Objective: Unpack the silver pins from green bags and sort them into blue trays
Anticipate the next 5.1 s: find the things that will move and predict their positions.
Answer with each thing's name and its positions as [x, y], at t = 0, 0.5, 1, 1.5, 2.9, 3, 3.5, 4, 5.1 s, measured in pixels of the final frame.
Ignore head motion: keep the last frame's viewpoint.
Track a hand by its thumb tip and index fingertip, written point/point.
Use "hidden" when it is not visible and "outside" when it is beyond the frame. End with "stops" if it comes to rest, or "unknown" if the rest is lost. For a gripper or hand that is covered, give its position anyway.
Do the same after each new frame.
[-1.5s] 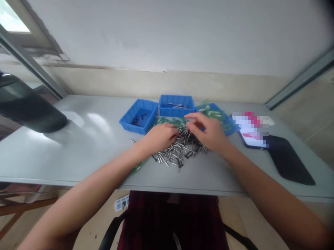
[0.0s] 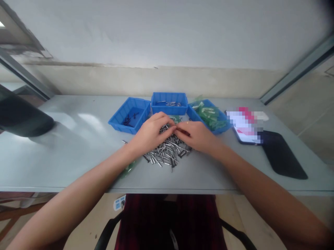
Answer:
silver pin: hidden [178, 121] [180, 124] [179, 127] [176, 122] [176, 122] [176, 123] [175, 122] [171, 121]
left hand: [174, 127]/[174, 129] [173, 128]/[176, 124] [178, 136]/[181, 116] [180, 139]/[182, 118] [173, 126]/[176, 125] [173, 126]/[174, 125] [174, 125]/[175, 124] [173, 124]/[173, 124] [170, 124]/[170, 123]
right hand: [175, 130]/[179, 136] [179, 122]/[181, 133] [180, 121]/[182, 134] [180, 124]/[181, 136] [181, 119]/[183, 127] [180, 121]/[182, 128] [178, 124]/[179, 133] [179, 124]/[177, 129] [181, 125]/[175, 119]

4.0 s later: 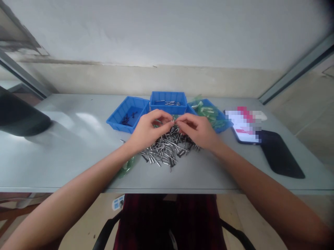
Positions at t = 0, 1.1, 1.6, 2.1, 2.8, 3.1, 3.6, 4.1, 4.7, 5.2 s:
silver pin: [174, 122] [171, 120] [167, 120] [166, 119] [168, 120] [169, 122] [170, 122] [170, 122] [177, 123] [171, 124]
left hand: [173, 124]/[172, 123] [169, 124]/[169, 123] [168, 121]/[168, 122] [166, 121]/[167, 120] [168, 122]/[168, 122] [168, 125]/[168, 125] [168, 123]/[168, 123] [169, 124]/[168, 123] [170, 128]/[170, 129] [169, 127]/[168, 128]
right hand: [178, 124]/[176, 129] [181, 124]/[174, 119] [181, 125]/[174, 117] [177, 132]/[169, 119] [175, 135]/[167, 126] [181, 128]/[173, 120] [179, 129]/[171, 120] [177, 132]/[170, 125] [180, 127]/[174, 123] [180, 124]/[177, 125]

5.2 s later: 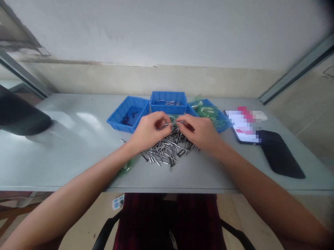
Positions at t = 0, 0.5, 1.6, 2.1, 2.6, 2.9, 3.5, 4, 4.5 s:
left hand: [169, 127]/[168, 127] [169, 126]/[168, 125] [170, 125]/[171, 113] [170, 137]/[172, 134] [166, 134]/[168, 137] [167, 135]/[169, 136] [168, 135]/[169, 136] [170, 130]/[168, 133] [169, 124]/[168, 127]
right hand: [180, 124]/[177, 125] [180, 125]/[179, 127] [180, 121]/[177, 123] [173, 102]/[172, 94] [176, 127]/[170, 129] [180, 131]/[182, 135] [181, 133]/[187, 136] [179, 125]/[179, 128] [177, 123]/[179, 127]

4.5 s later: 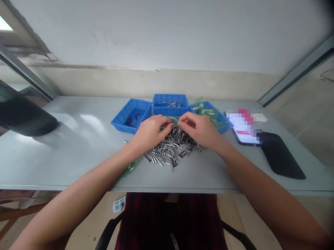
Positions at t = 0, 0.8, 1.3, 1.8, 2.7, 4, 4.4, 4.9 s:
left hand: [171, 125]/[170, 128] [171, 124]/[173, 121] [173, 123]/[173, 122] [172, 124]/[175, 123] [173, 123]/[173, 124] [169, 131]/[171, 131] [171, 132]/[172, 131] [172, 128]/[173, 127]
right hand: [179, 124]/[180, 128] [178, 123]/[179, 128] [179, 124]/[181, 126] [176, 128]/[173, 129] [176, 135]/[171, 129] [177, 141]/[170, 140] [177, 139]/[174, 139] [179, 129]/[176, 130]

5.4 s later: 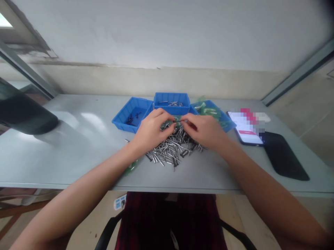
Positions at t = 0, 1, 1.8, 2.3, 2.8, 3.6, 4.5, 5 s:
silver pin: hidden hidden hidden [173, 128] [181, 124] [183, 121] [176, 121] [175, 121]
left hand: [173, 124]/[174, 123] [149, 112]/[149, 112] [168, 134]/[169, 131] [169, 132]/[168, 131] [169, 129]/[167, 130] [172, 128]/[172, 130] [172, 120]/[174, 120] [173, 121]/[173, 120]
right hand: [185, 123]/[181, 124] [178, 133]/[174, 130] [177, 131]/[178, 134] [178, 129]/[178, 131] [179, 127]/[180, 128] [181, 121]/[182, 124] [176, 123]/[176, 126] [175, 126]/[173, 123]

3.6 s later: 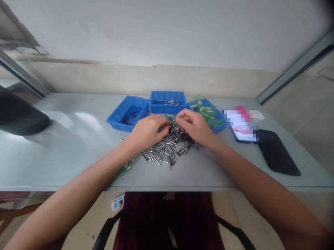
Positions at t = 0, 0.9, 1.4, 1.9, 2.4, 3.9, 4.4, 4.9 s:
silver pin: [179, 120] [172, 120] [171, 120] [171, 120] [171, 120] [171, 123] stops
left hand: [168, 127]/[168, 130] [169, 119]/[170, 119] [169, 121]/[170, 119] [168, 120]/[169, 119] [169, 120]/[170, 119] [169, 124]/[170, 124] [169, 125]/[170, 125] [171, 126]/[172, 125]
right hand: [178, 120]/[178, 123] [172, 123]/[173, 125] [171, 125]/[169, 123] [172, 126]/[169, 121] [170, 131]/[163, 123] [171, 123]/[172, 129] [172, 123]/[174, 130] [174, 123]/[173, 129]

